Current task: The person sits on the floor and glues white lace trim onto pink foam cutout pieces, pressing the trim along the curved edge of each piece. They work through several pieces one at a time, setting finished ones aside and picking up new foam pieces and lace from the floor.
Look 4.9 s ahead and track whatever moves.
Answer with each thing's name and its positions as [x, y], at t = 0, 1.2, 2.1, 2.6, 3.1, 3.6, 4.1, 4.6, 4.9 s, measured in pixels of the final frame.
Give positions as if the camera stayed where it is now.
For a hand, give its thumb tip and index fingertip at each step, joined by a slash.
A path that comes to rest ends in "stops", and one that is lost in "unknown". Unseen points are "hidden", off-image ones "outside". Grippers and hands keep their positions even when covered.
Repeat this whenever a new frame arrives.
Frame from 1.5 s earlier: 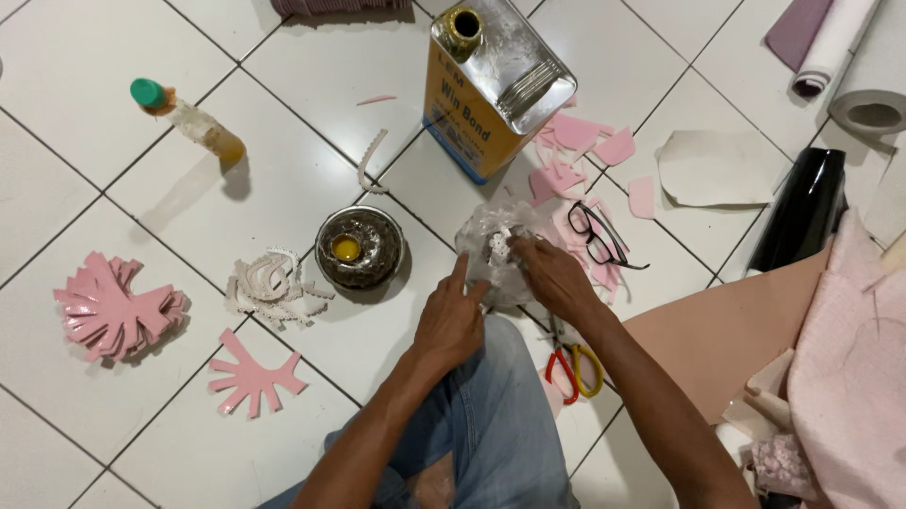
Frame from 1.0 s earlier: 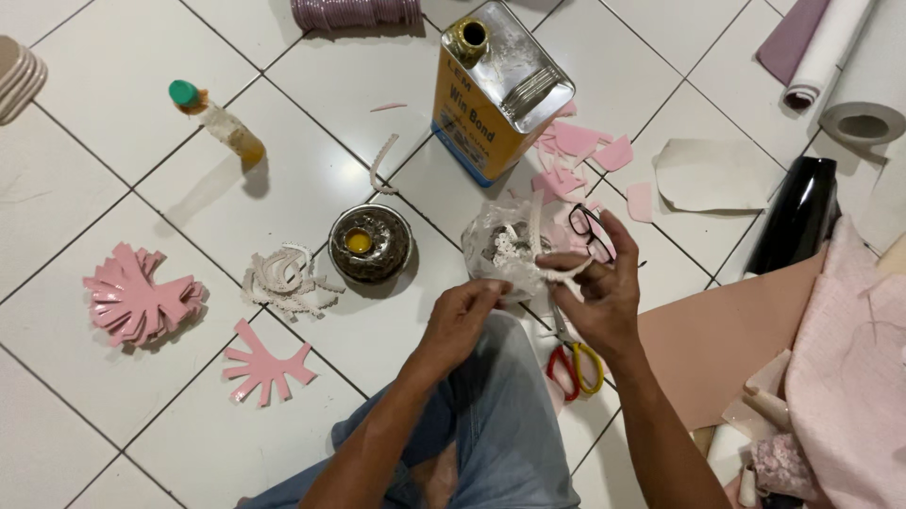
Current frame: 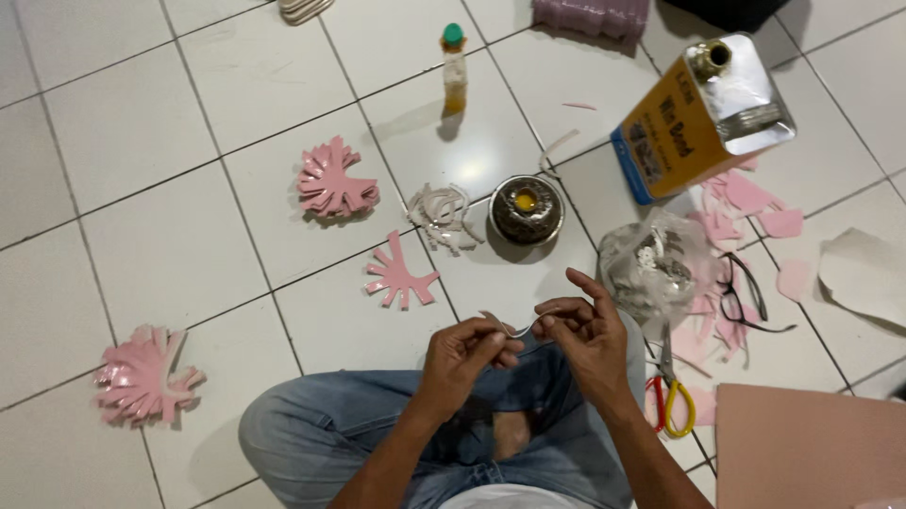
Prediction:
white lace trim strip: [520, 332] [468, 295] stops
pink foam cutout: [398, 279] [400, 283] [418, 349] [451, 345] [483, 387] [492, 411] [494, 423] stops
left hand: [498, 335]/[511, 334] [394, 264]/[366, 247] [400, 308]/[401, 286] [430, 298]/[430, 270] [469, 341]/[466, 291] [482, 372]/[482, 320] [484, 374]/[484, 323] [492, 375]/[491, 323] [492, 370]/[487, 318]
right hand: [548, 321]/[567, 274] [460, 265]/[466, 232] [506, 216]/[518, 196] [521, 225]/[527, 202] [533, 306]/[513, 286] [537, 329]/[511, 307] [539, 344]/[510, 324] [542, 338]/[516, 317] [554, 374]/[514, 349]

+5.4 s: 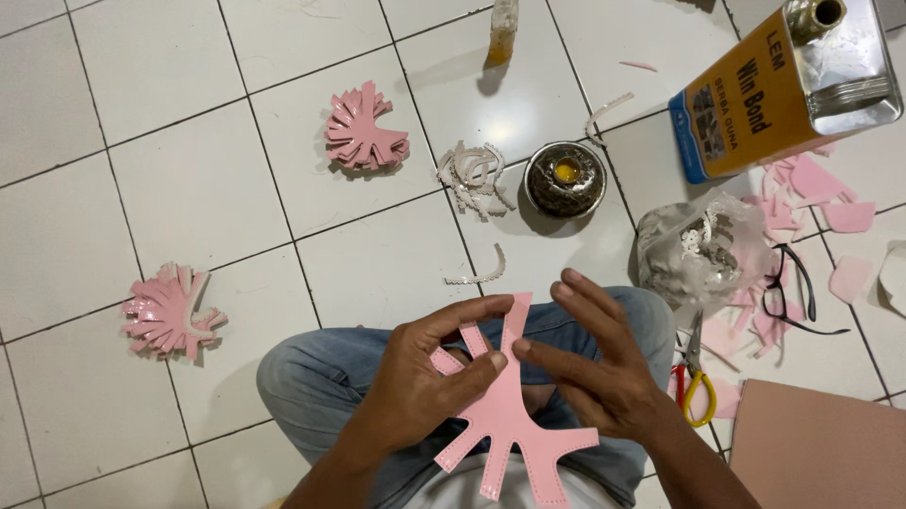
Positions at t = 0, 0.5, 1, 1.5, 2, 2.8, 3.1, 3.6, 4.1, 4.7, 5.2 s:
pink foam cutout: [501, 410] [495, 387] [476, 302] [445, 286] [455, 286] [458, 274] [473, 278] [475, 287] [480, 263] [494, 268] [496, 268]
left hand: [499, 362]/[505, 308] [495, 344]/[495, 291] [490, 344]/[457, 280] [446, 307]/[433, 267] [452, 306]/[442, 266] [464, 304]/[443, 249] [476, 310]/[456, 252] [482, 319]/[464, 258] [481, 316]/[443, 249] [490, 334]/[486, 272] [481, 336]/[483, 265]
right hand: [561, 370]/[526, 348] [543, 406]/[549, 319] [513, 320]/[541, 267] [542, 189]/[560, 164] [551, 192]/[567, 167] [578, 227]/[576, 206] [532, 300]/[509, 268] [536, 325]/[497, 297] [512, 328]/[528, 266] [535, 313]/[511, 279] [537, 340]/[503, 319]

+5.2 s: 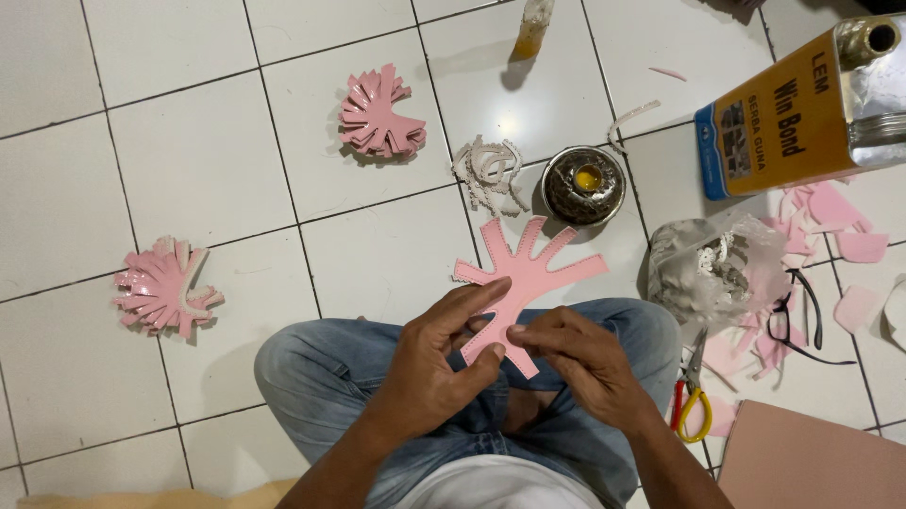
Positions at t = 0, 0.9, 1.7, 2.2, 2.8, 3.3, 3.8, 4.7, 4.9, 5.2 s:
pink foam cutout: [520, 283] [524, 298] [507, 284] [494, 280] [464, 266] [388, 244] [393, 239] [410, 232] [408, 228] [398, 235]
yellow Win Bond glue can: [804, 110] [804, 110] [804, 110] [804, 110] [804, 110] [804, 110] [779, 116] [760, 106] [759, 107] [738, 110]
left hand: [498, 352]/[506, 279] [490, 360]/[511, 291] [484, 342]/[495, 274] [480, 343]/[484, 274] [454, 333]/[447, 268] [381, 283]/[374, 246] [386, 284]/[378, 248] [407, 275]/[398, 235] [404, 275]/[397, 236] [404, 279]/[386, 238]
right hand: [550, 356]/[518, 334] [554, 380]/[514, 354] [560, 395]/[531, 361] [546, 392]/[513, 362] [541, 396]/[501, 375] [868, 147]/[901, 191] [887, 125]/[886, 127] [892, 109]/[834, 134] [890, 105]/[841, 125] outside

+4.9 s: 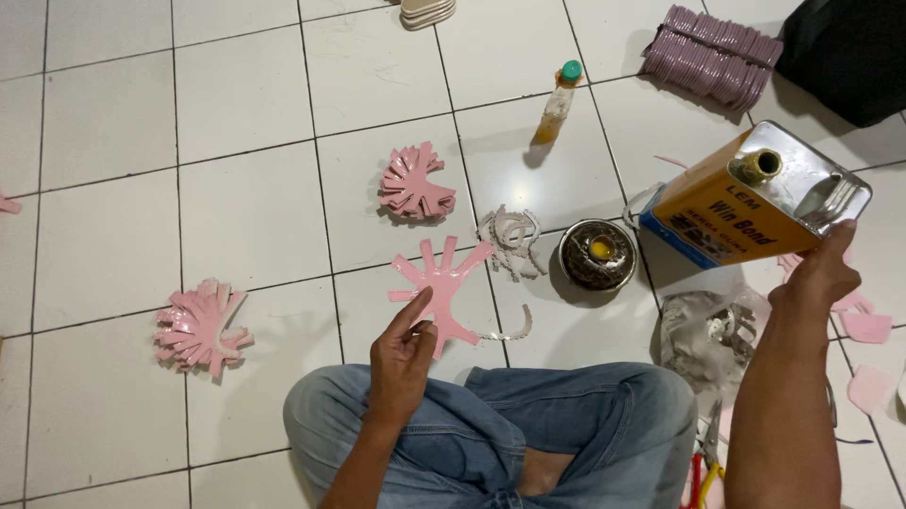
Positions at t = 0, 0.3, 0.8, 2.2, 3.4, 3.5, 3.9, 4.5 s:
white lace trim strip: [517, 334] [517, 334] hidden [541, 331] [448, 341] [451, 339] [451, 343] [484, 426]
pink foam cutout: [440, 287] [430, 293] [459, 312] [412, 354] [448, 383] [455, 383] [463, 399] [468, 438]
left hand: [433, 330]/[429, 294] [433, 334]/[418, 295] [437, 373]/[384, 318] [386, 335]/[386, 315] [451, 359]/[460, 357] [457, 366]/[465, 364] [461, 375]/[470, 368] [463, 393]/[466, 398]
right hand: [863, 206]/[824, 219] [905, 251]/outside [504, 340]/[542, 286] [542, 335]/[566, 295] [466, 357]/[483, 318] [462, 354]/[482, 308] [458, 354]/[478, 306] [500, 356]/[512, 280]

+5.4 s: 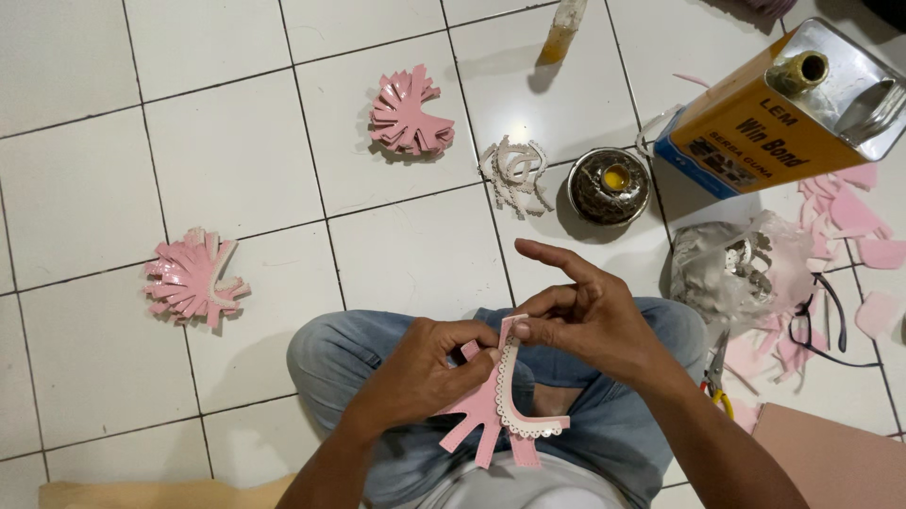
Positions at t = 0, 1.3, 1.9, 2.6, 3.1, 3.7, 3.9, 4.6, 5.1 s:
white lace trim strip: [507, 410] [481, 323] [480, 318] [490, 318] [491, 347] [492, 324] [490, 325] stops
pink foam cutout: [487, 403] [463, 327] [460, 322] [474, 329] [481, 366] [488, 341] [486, 343] [490, 349] [491, 351]
left hand: [498, 357]/[495, 363] [438, 314]/[451, 321] [433, 316]/[444, 318] [453, 341]/[457, 326] [479, 356]/[489, 345] [487, 334]/[485, 315] [485, 336]/[486, 318] [486, 340]/[488, 328] [488, 343]/[489, 328]
right hand: [525, 327]/[520, 249] [524, 358]/[543, 331] [574, 337]/[642, 291] [537, 343]/[584, 266] [547, 358]/[584, 273] [535, 326]/[592, 259] [532, 321]/[582, 251] [539, 323]/[586, 258] [536, 323]/[589, 261]

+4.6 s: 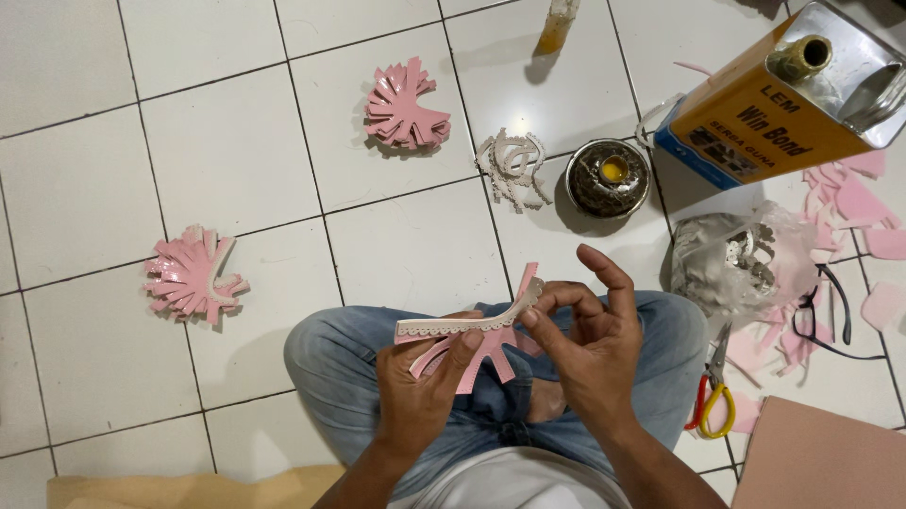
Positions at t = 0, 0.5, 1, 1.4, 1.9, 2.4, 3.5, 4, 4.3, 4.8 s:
white lace trim strip: [478, 324] [478, 326] [490, 335] [494, 337] [491, 334] [495, 336] stops
pink foam cutout: [480, 344] [480, 346] [486, 352] [490, 356] [488, 352] [494, 355] [499, 360] [490, 358] [492, 353] [486, 358]
left hand: [475, 335]/[477, 323] [477, 337]/[479, 323] [479, 344]/[485, 327] [486, 347]/[491, 334] [484, 343]/[487, 329] [490, 346]/[493, 335] [489, 345]/[495, 332] [460, 310]/[474, 317] [441, 290]/[459, 303] [490, 323]/[486, 299]
right hand: [529, 317]/[577, 252] [525, 317]/[579, 254] [543, 321]/[583, 237] [551, 317]/[588, 241] [527, 342]/[563, 246] [529, 344]/[567, 255] [527, 346]/[566, 257] [524, 345]/[559, 263] [524, 342]/[560, 265] [530, 324]/[542, 253]

